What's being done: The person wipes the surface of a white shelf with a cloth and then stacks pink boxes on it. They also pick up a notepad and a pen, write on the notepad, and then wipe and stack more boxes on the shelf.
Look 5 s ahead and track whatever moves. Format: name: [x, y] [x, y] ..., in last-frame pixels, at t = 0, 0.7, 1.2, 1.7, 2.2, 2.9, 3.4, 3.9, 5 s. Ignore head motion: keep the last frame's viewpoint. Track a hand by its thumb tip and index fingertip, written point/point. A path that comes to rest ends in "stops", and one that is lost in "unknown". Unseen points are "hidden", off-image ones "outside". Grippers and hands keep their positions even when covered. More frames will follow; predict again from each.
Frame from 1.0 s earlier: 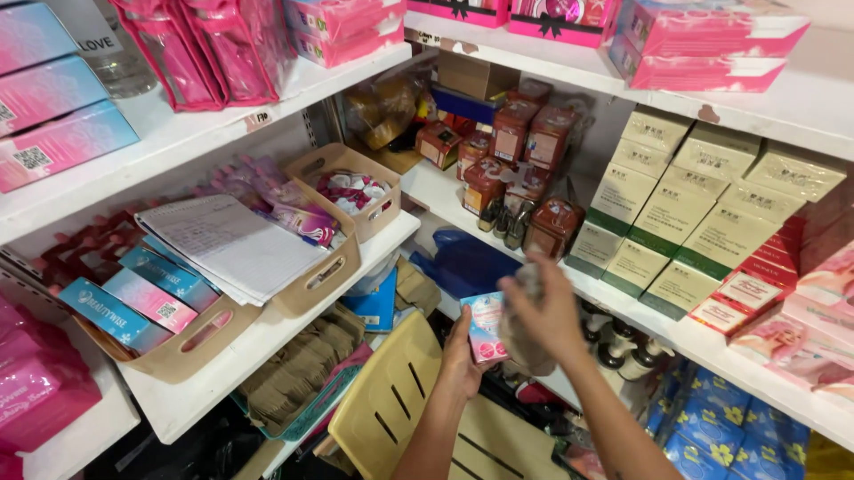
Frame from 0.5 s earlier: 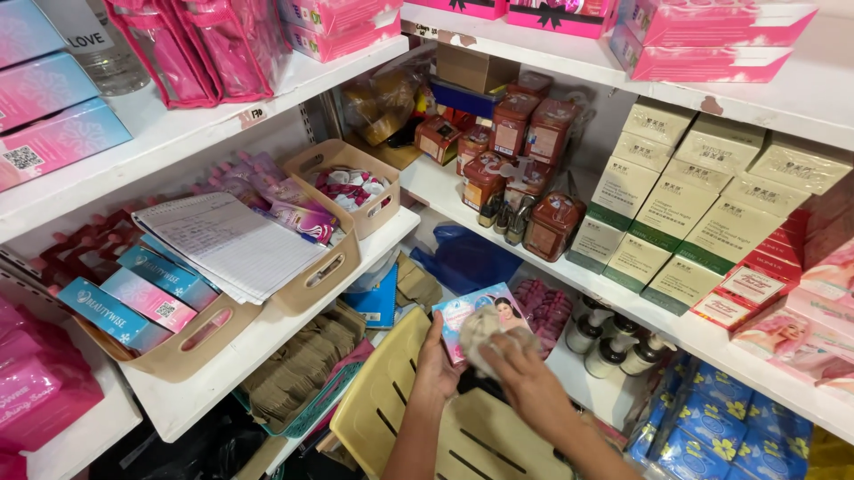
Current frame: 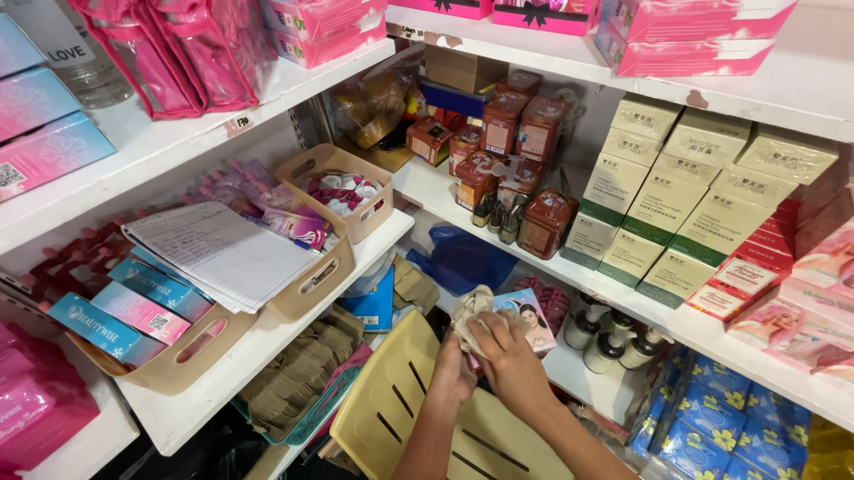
beige cloth: [471, 317] [556, 360] [450, 345] [472, 320] [562, 300] [765, 155] [833, 47] [828, 31] outside
pink and blue box: [514, 324] [508, 322] [488, 325] [472, 332] [480, 307] [647, 21] outside outside outside
left hand: [458, 322]/[473, 316] [470, 310]/[480, 315] [451, 341]/[474, 327] [448, 331]/[484, 314] [461, 296]/[505, 281] [697, 118]/outside outside outside [393, 49]/[341, 8]
right hand: [479, 355]/[472, 321] [541, 324]/[542, 310] [450, 388]/[443, 352] [474, 345]/[467, 311] [549, 320]/[561, 273] [807, 52]/outside outside outside outside

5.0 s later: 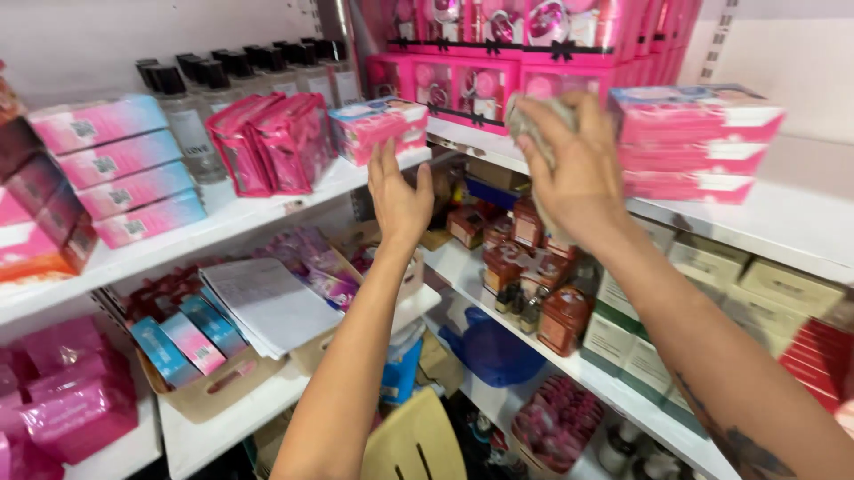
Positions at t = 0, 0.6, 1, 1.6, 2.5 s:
beige cloth: [538, 147] [411, 147] [425, 164] [490, 338] [529, 387]
pink and blue box: [380, 119] [356, 124] [368, 130] [460, 273] [495, 409]
left hand: [424, 169]/[387, 139] [365, 135]/[324, 128] [370, 126]/[344, 127] [422, 286]/[432, 265] [458, 378]/[490, 388]
right hand: [521, 139]/[519, 98] [405, 99]/[392, 113] [421, 116]/[415, 118] [493, 306]/[507, 282] [522, 406]/[529, 383]

